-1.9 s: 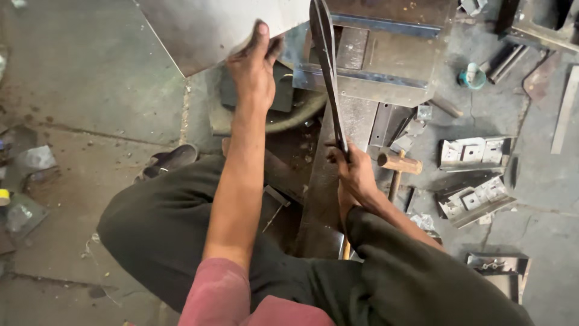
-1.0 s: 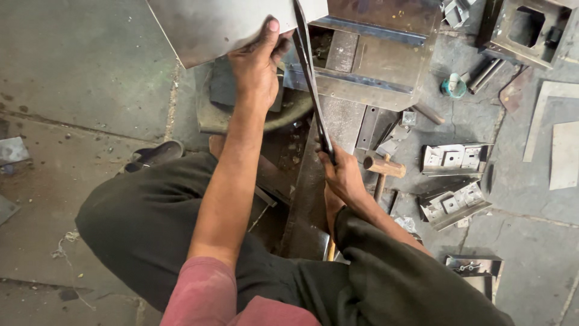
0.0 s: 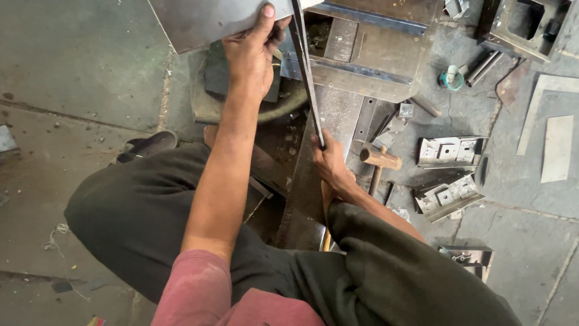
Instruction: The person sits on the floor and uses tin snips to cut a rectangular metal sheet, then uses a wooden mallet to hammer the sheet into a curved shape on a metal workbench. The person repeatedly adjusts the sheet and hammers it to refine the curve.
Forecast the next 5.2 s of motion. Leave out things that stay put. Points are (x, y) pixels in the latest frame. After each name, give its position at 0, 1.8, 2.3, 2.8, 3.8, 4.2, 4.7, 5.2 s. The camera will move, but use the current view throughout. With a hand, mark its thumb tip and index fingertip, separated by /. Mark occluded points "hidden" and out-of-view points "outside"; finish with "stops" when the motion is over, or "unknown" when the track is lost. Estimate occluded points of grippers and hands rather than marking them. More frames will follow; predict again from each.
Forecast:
notched metal sheet: (222, 14) hidden hidden hidden hidden (156, 4) (195, 36) outside
long black tin snips: (308, 68) (295, 67) (293, 67) (293, 66) (319, 55) (348, 55) (347, 57) (330, 51)
right hand: (313, 136)/(315, 141) (319, 148)/(319, 133) (312, 137)/(313, 136) (314, 138)/(316, 138) (325, 137)/(323, 129) (334, 131)/(333, 123) (334, 130)/(335, 120) (329, 130)/(330, 125)

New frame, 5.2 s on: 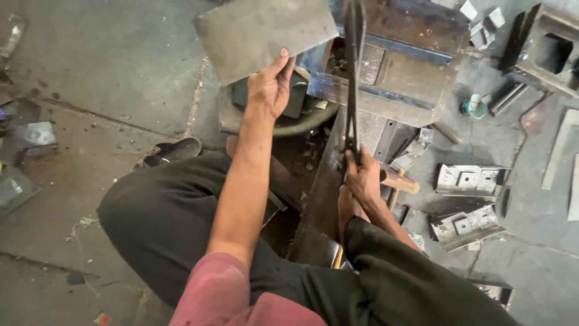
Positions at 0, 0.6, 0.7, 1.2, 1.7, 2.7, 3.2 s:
notched metal sheet: (265, 32) (256, 27) (258, 28) (256, 27) (254, 29) (247, 30) (253, 31)
long black tin snips: (354, 77) (326, 84) stops
left hand: (280, 47)/(278, 39) (277, 35)/(286, 31) (279, 35)/(286, 32) (278, 34)/(285, 30) (276, 34)/(284, 31) (278, 27)/(278, 26) (280, 30)/(286, 26)
right hand: (349, 152)/(351, 147) (340, 159)/(346, 141) (340, 159)/(346, 141) (336, 157)/(342, 145) (334, 151)/(336, 155) (338, 156)/(338, 155) (339, 156)/(337, 150)

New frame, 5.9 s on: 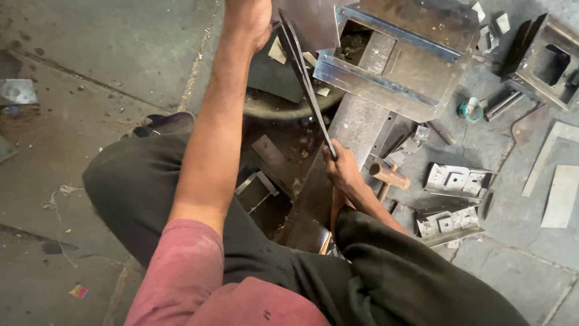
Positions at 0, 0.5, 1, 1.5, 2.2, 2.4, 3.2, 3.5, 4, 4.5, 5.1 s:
notched metal sheet: hidden hidden outside (329, 49) (351, 75) (329, 37) outside outside (302, 11) (302, 15) (301, 18)
long black tin snips: (304, 80) (303, 81) (332, 71) (402, 68) (399, 78) (385, 75) (333, 79) (334, 78) (334, 79) (330, 77) (330, 76)
right hand: (325, 148)/(328, 152) (322, 147)/(326, 151) (337, 148)/(335, 142) (381, 113)/(372, 104) (365, 118)/(372, 108) (359, 131)/(359, 120) (340, 154)/(346, 138) (340, 154)/(343, 141) (339, 153)/(342, 142) (335, 145)/(336, 150) (334, 144)/(337, 147)

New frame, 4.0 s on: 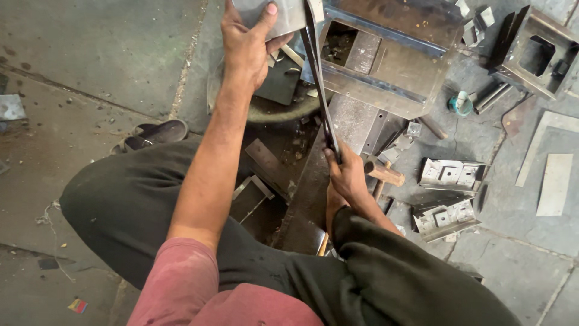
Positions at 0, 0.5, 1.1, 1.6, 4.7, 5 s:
notched metal sheet: (282, 11) (282, 15) (281, 18) (273, 21) (275, 26) (263, 23)
long black tin snips: (318, 77) (315, 75) (315, 75) (317, 76) (299, 84) (315, 78)
left hand: (273, 8)/outside (270, 7)/outside (271, 6)/(268, 1) outside outside/(235, 1) outside
right hand: (327, 150)/(330, 139) (324, 143)/(325, 148) (323, 141)/(327, 145) (323, 142)/(327, 144) (319, 150)/(321, 149) (330, 153)/(329, 149)

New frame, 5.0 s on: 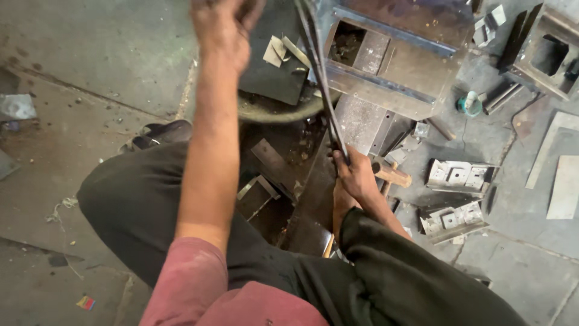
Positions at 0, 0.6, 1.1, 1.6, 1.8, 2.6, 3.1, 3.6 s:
notched metal sheet: (270, 22) (243, 14) (250, 18) (252, 24) (251, 24) (248, 27) (250, 24) (255, 6)
left hand: outside (290, 18)/(291, 11) (296, 22)/(291, 15) (297, 22)/(296, 18) (295, 24)/(295, 18) (292, 25)/(290, 19) (304, 23)/(297, 19) outside
right hand: (335, 153)/(334, 149) (336, 150)/(335, 146) (335, 151)/(333, 144) (335, 151)/(332, 144) (334, 151)/(332, 147) (327, 142)/(331, 146) (329, 143)/(331, 143) (336, 151)/(334, 143)

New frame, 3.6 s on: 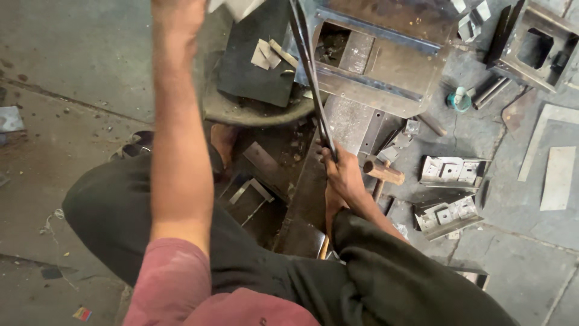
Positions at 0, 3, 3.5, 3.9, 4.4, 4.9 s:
notched metal sheet: (237, 7) hidden hidden hidden (265, 23) (257, 21)
long black tin snips: (310, 72) (293, 84) (291, 84) (290, 85) (283, 86) (282, 100)
right hand: (325, 151)/(323, 143) (315, 153)/(315, 150) (312, 147)/(317, 149) (310, 146)/(315, 149) (310, 149)/(312, 146) (292, 139)/(289, 132)

